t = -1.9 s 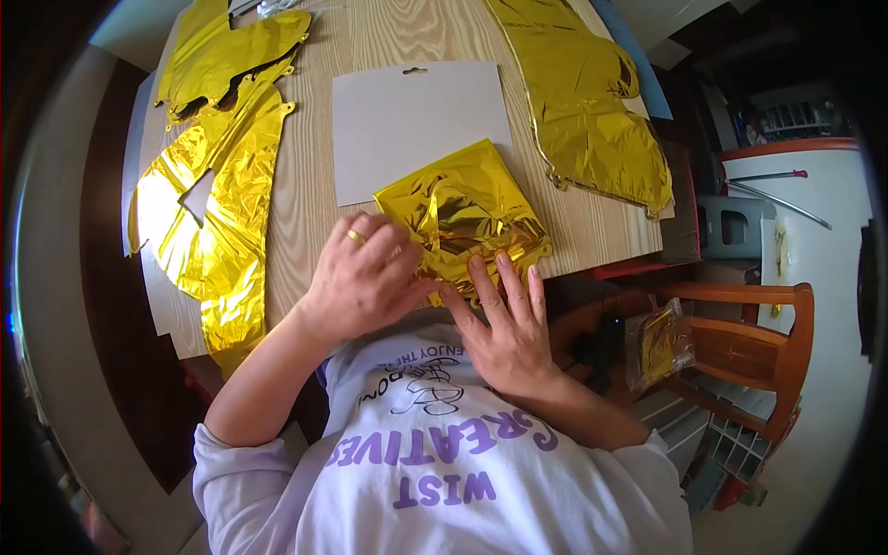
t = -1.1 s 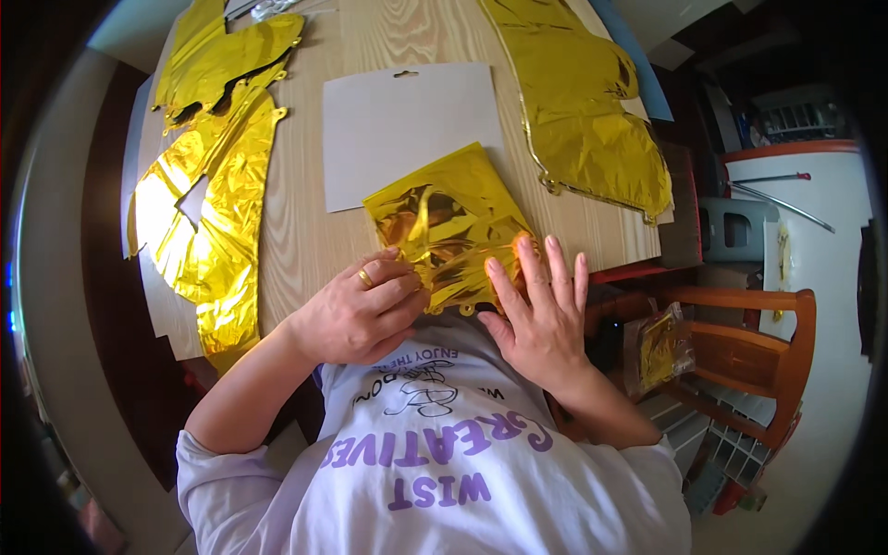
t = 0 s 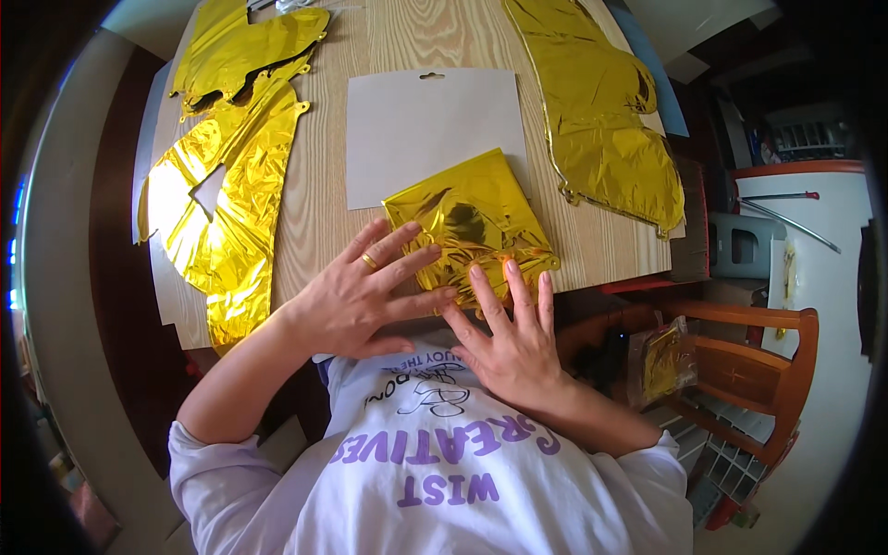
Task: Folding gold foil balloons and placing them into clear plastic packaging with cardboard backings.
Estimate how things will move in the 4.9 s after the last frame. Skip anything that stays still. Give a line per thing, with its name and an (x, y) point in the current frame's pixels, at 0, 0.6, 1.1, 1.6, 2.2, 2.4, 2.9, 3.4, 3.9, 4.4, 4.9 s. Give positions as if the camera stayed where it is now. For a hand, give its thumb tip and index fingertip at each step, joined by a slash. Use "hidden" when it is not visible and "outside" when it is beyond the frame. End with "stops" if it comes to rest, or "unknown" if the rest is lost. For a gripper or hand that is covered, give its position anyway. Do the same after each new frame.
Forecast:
folded gold foil balloon: (470, 229) (472, 228) (481, 207) (463, 231) (457, 233) (456, 232) (471, 234) (460, 235) (466, 233) (455, 240) (464, 238)
left hand: (414, 347)/(451, 294) (394, 361)/(459, 308) (397, 355)/(448, 291) (394, 361)/(445, 301) (395, 361)/(454, 302) (396, 361)/(452, 303) (398, 358)/(452, 299) (396, 361)/(454, 302) (487, 308)/(461, 190) (466, 291)/(423, 197) (486, 264)/(443, 179)
right hand: (460, 349)/(444, 303) (466, 348)/(444, 300) (408, 312)/(415, 221) (414, 276)/(428, 188) (436, 260)/(454, 172) (444, 254)/(464, 169) unknown

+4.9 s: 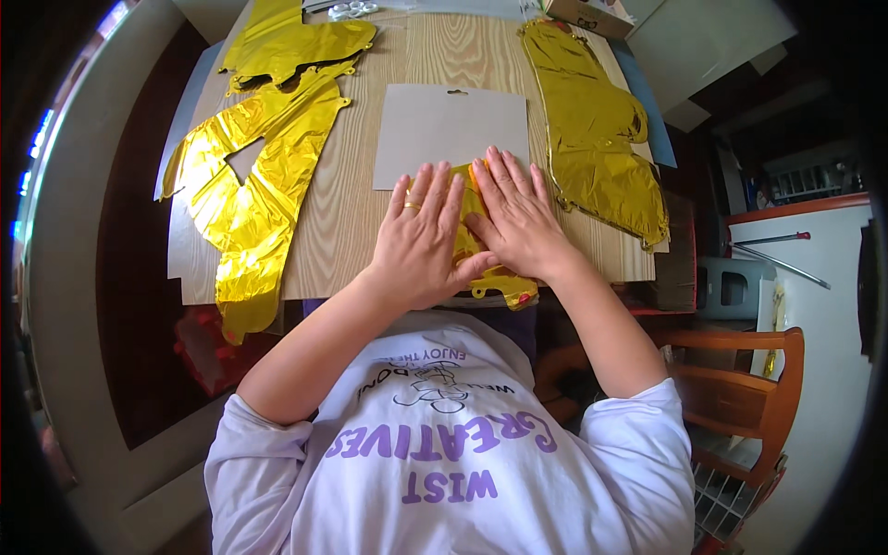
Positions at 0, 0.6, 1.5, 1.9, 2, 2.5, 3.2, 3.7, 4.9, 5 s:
folded gold foil balloon: (469, 233) (473, 131) (443, 234) (448, 232) (447, 228) (448, 219) (459, 199) (460, 197) (407, 196) (402, 192)
white cardboard backing card: (451, 136) (465, 74) (441, 248) (450, 249) (450, 249) (450, 249) (450, 249) (450, 249) (439, 283) (432, 284)
left hand: (487, 255)/(458, 177) (401, 170)/(407, 119) (392, 268)/(392, 220) (379, 251)/(399, 194) (374, 242)/(405, 189) (377, 218)/(408, 187) (377, 220)/(412, 183) (379, 215)/(400, 159) (373, 315)/(368, 295) (368, 302)/(365, 287)
right hand: (467, 219)/(482, 162) (481, 116)/(496, 86) (457, 208)/(473, 165) (499, 283)/(475, 251) (498, 278)/(472, 247) (484, 264)/(468, 237) (479, 237)/(465, 214) (507, 190)/(493, 175) (498, 257)/(479, 249) (496, 248)/(481, 239)

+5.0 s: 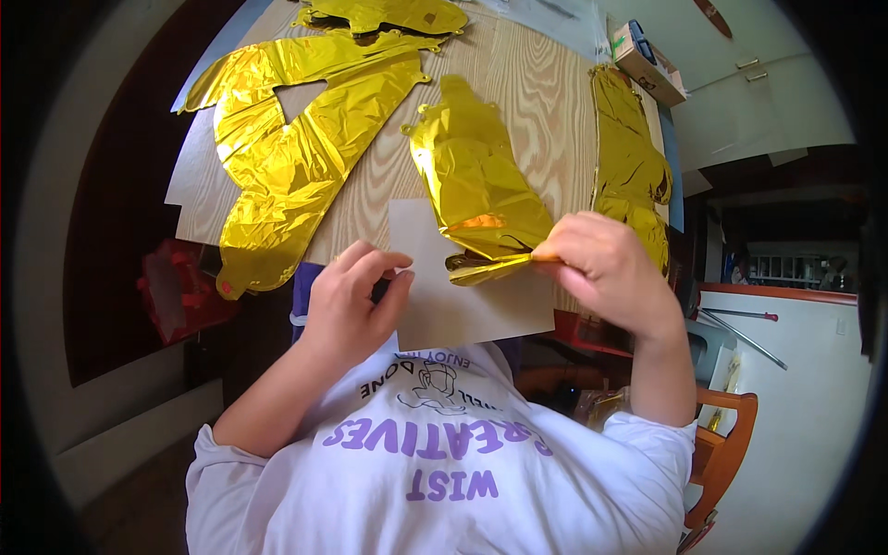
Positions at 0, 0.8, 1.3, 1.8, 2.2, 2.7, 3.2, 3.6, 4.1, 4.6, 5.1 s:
folded gold foil balloon: (480, 187) (467, 188) (478, 200) (473, 232) (480, 245) (495, 232) (490, 209) (493, 211) (486, 217) (487, 210) (485, 206)
white cardboard backing card: (466, 283) (475, 273) (475, 273) (475, 273) (423, 246) (441, 225) (488, 210) (497, 225) stops
left hand: (405, 286)/(406, 269) (484, 302)/(469, 271) (464, 291)/(462, 290) (451, 360)/(452, 365) (382, 307)/(369, 296) (415, 313)/(404, 313) (443, 292)/(454, 238) (433, 303)/(448, 250) (422, 317)/(441, 273) (422, 304)/(437, 271) (409, 292)/(433, 269)
right hand: (554, 267)/(546, 255) (555, 281)/(545, 259) (578, 232)/(566, 227) (536, 259)/(533, 235) (534, 260)/(540, 233) (540, 252)/(555, 225) (543, 247)/(574, 208) (513, 318)/(544, 263) (513, 322)/(518, 283) (513, 317)/(521, 280) (524, 305)/(525, 279)

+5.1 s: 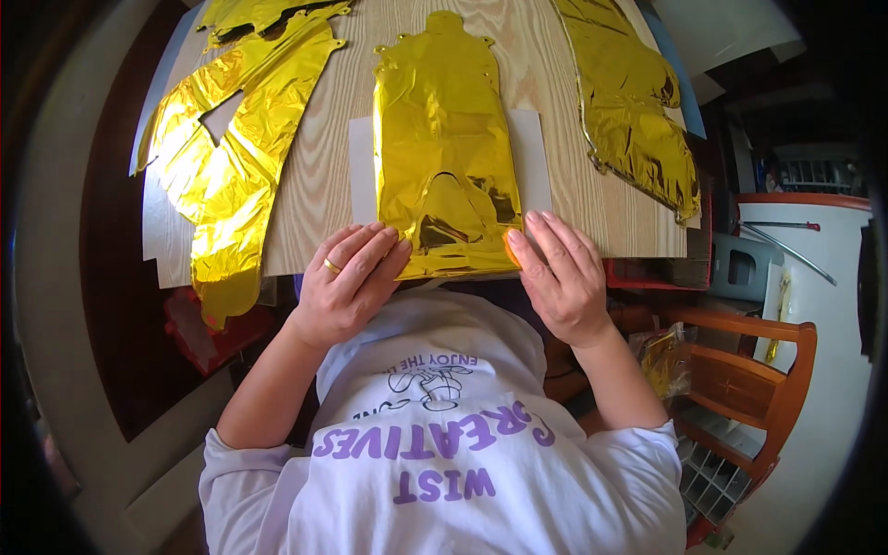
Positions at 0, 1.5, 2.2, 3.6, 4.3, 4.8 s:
folded gold foil balloon: (444, 155) (511, 21) (464, 114) (468, 121) (466, 105) (470, 107)
white cardboard backing card: (448, 172) (448, 172) (448, 172) (448, 172) (448, 172) (547, 130)
left hand: (388, 275)/(402, 245) (378, 55)/(404, 15) (393, 243)/(411, 201) (484, 62)/(514, 17) (483, 204)/(468, 128) (481, 212)/(469, 139)
right hand: (526, 260)/(516, 230) (631, 94)/(630, 57) (488, 254)/(506, 181) (414, 295)/(398, 233) (561, 103)/(569, 83) (555, 64)/(563, 62)

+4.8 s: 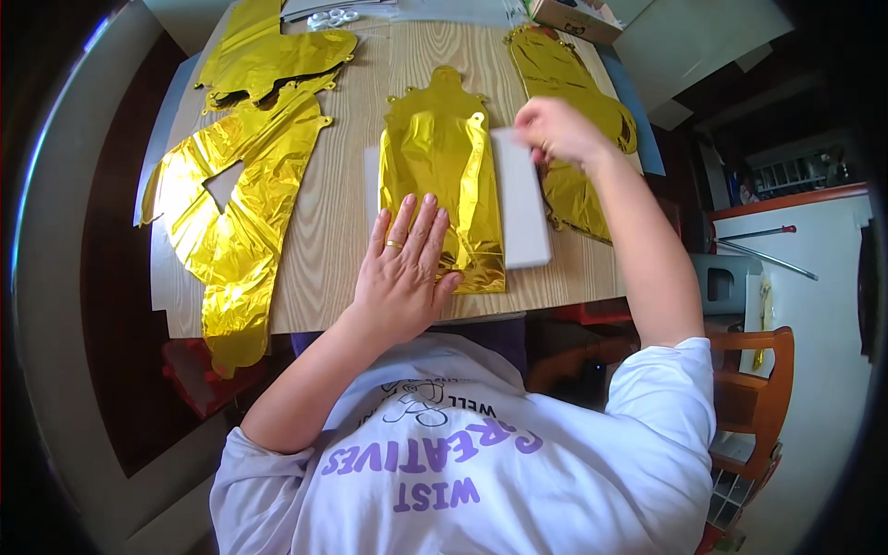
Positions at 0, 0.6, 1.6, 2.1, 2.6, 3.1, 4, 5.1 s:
folded gold foil balloon: (441, 183) (439, 184) (441, 213) (454, 216) (462, 222) (458, 222) (448, 219) (456, 212)
white cardboard backing card: (506, 201) (620, 221) (462, 327) (462, 327) (481, 321) (485, 284) stops
left hand: (454, 275)/(441, 212) (448, 315)/(455, 263) (429, 345)/(439, 297) (419, 307)/(420, 228) (442, 303)/(463, 235) (390, 329)/(393, 295) (379, 284)/(375, 253) (392, 286)/(370, 230)
right hand: (516, 131)/(524, 126) (710, 212)/(699, 193) (521, 254)/(530, 206) (474, 312)/(512, 245) (515, 316)/(546, 327) (509, 329)/(515, 340) (491, 317)/(488, 335) (505, 307)/(518, 281)

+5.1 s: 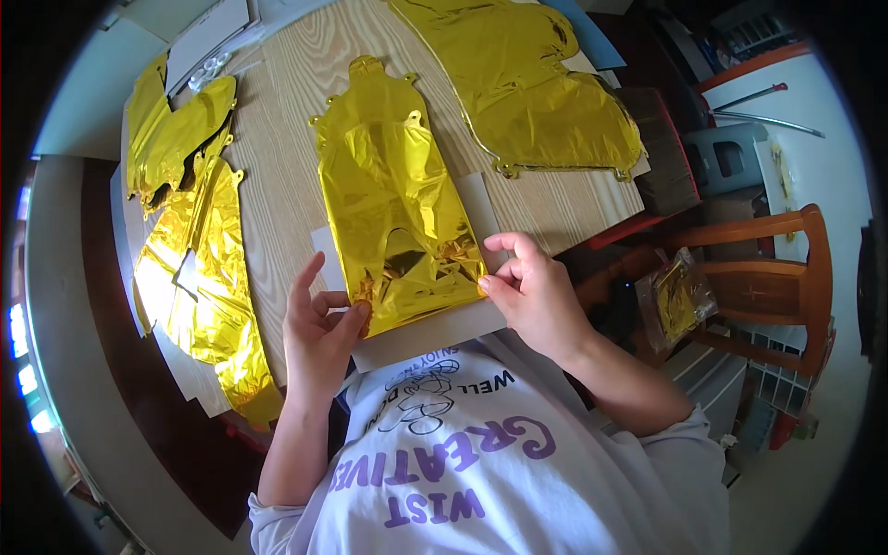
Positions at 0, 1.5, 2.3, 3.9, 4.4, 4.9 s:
folded gold foil balloon: (394, 205) (394, 195) (391, 186) (388, 193) stops
left hand: (361, 306)/(323, 258) (448, 302)/(463, 257) (440, 284)/(444, 223) (430, 303)/(424, 243) (424, 369)/(406, 320) (409, 345)/(374, 287)
right hand: (484, 281)/(490, 248) (487, 288)/(470, 256) (487, 283)/(469, 257) (449, 279)/(441, 209) unknown

